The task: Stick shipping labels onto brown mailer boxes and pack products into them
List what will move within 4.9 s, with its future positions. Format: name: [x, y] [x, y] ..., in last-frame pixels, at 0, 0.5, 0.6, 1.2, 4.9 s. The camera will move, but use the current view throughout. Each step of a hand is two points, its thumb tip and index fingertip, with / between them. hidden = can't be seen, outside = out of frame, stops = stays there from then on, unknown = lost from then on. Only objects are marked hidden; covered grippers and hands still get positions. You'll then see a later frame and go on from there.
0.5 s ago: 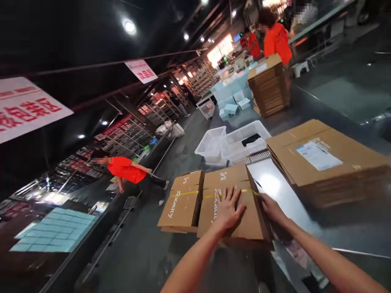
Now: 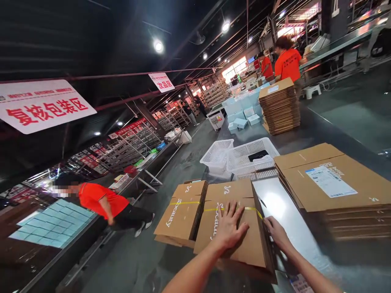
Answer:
yellow plastic strap: [249, 208] [249, 208] [249, 208] [249, 208] outside

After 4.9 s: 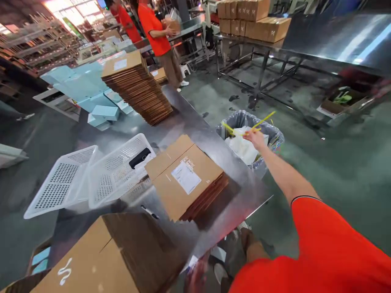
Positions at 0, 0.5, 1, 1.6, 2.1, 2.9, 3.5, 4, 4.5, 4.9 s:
yellow plastic strap: [257, 125] [247, 140] stops
strip of shipping labels: [192, 264] [194, 276] outside outside outside outside outside outside outside outside
flat brown mailer box: [82, 265] [82, 265] [82, 265] [82, 265] [82, 265] outside [176, 185] [180, 182] stops
white shipping label: hidden hidden hidden hidden [117, 272] [125, 269] [177, 186] stops

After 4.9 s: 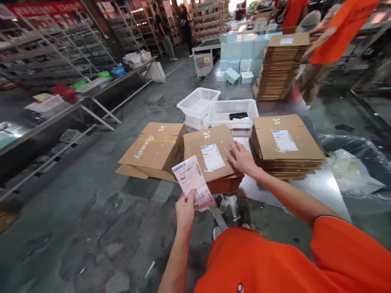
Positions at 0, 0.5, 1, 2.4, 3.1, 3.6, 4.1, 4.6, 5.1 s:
strip of shipping labels: [194, 184] [233, 192] [224, 199] [219, 184] [218, 202] [218, 191] [190, 205] [213, 192] [238, 190]
flat brown mailer box: [212, 154] [292, 134] [298, 133] hidden hidden hidden hidden hidden hidden
flat brown mailer box: hidden [218, 156] [218, 156] [269, 126] [285, 133] [285, 133] [285, 133] [285, 133] hidden
flat brown mailer box: hidden hidden hidden [211, 155] [211, 155] [211, 155] [211, 155] [218, 154] [289, 133]
white shipping label: [213, 157] [289, 137] [293, 136] hidden hidden hidden hidden hidden hidden
white shipping label: hidden hidden hidden [264, 132] [281, 134] [281, 134] [281, 134] [281, 134] hidden
white shipping label: hidden hidden hidden hidden hidden hidden [208, 163] [223, 156] [285, 136]
left hand: [197, 190]/[198, 190] [237, 197]/[234, 197] [219, 191]/[215, 192] [219, 194]/[219, 194] [219, 199]/[206, 192] [218, 203]/[216, 203] [190, 212]/[192, 213] [209, 198]/[210, 193] [236, 198]/[237, 202]
right hand: [225, 161]/[224, 152] [291, 142]/[294, 133] [222, 191]/[218, 185] [290, 136]/[297, 125] [221, 192]/[224, 195] [213, 168]/[213, 170] [200, 158]/[199, 150] [250, 153]/[252, 144] [256, 167]/[247, 155]

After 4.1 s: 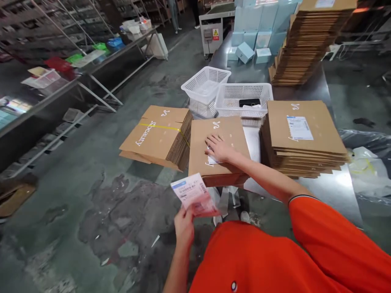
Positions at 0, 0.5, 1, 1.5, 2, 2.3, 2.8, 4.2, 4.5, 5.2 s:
strip of shipping labels: [195, 196] [220, 186] [247, 186] [227, 196] [217, 197] [222, 188] [194, 175] [244, 194] [206, 190] [210, 198]
flat brown mailer box: [219, 145] [227, 145] [310, 126] [310, 126] [310, 126] [310, 126] [310, 126] hidden hidden hidden
flat brown mailer box: hidden hidden [220, 148] [220, 148] [220, 148] [220, 148] [221, 151] [311, 124] stops
flat brown mailer box: hidden hidden hidden hidden hidden hidden hidden [229, 141] [228, 142] [224, 155]
white shipping label: [214, 154] [231, 147] [306, 129] [306, 129] [306, 129] [306, 129] [306, 129] hidden hidden hidden
white shipping label: hidden hidden hidden hidden hidden [218, 151] [218, 152] [307, 125] stops
left hand: [195, 204]/[197, 204] [216, 193]/[216, 186] [245, 195]/[244, 198] [219, 183]/[217, 190] [207, 186]/[208, 198] [228, 204]/[225, 200] [195, 181]/[195, 179] [248, 202]/[244, 200] [210, 190]/[207, 189] [214, 209]/[214, 206]
right hand: [207, 149]/[206, 139] [263, 147]/[266, 137] [272, 165]/[262, 150] [224, 190]/[221, 187] [216, 190]/[216, 191] [218, 141]/[218, 140] [211, 182]/[205, 167] [242, 143]/[243, 131] [243, 135]/[247, 128] [215, 187]/[205, 169]

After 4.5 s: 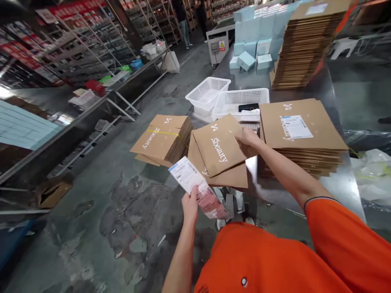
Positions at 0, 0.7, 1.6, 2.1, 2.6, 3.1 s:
strip of shipping labels: [197, 187] [197, 193] [227, 200] [194, 181] [232, 181] [226, 195]
flat brown mailer box: [221, 144] [209, 155] [209, 155] [211, 155] [249, 140] [302, 121]
white shipping label: hidden hidden [211, 159] [209, 159] [246, 144] [299, 123]
left hand: [200, 187]/[199, 187] [201, 203]/[204, 202] [229, 208]/[228, 207] [199, 184]/[199, 183] [237, 188]/[238, 191] [224, 192]/[219, 184]
right hand: [235, 137]/[240, 131] [198, 182]/[192, 167] [211, 151]/[211, 146] [219, 175]/[215, 163] unknown

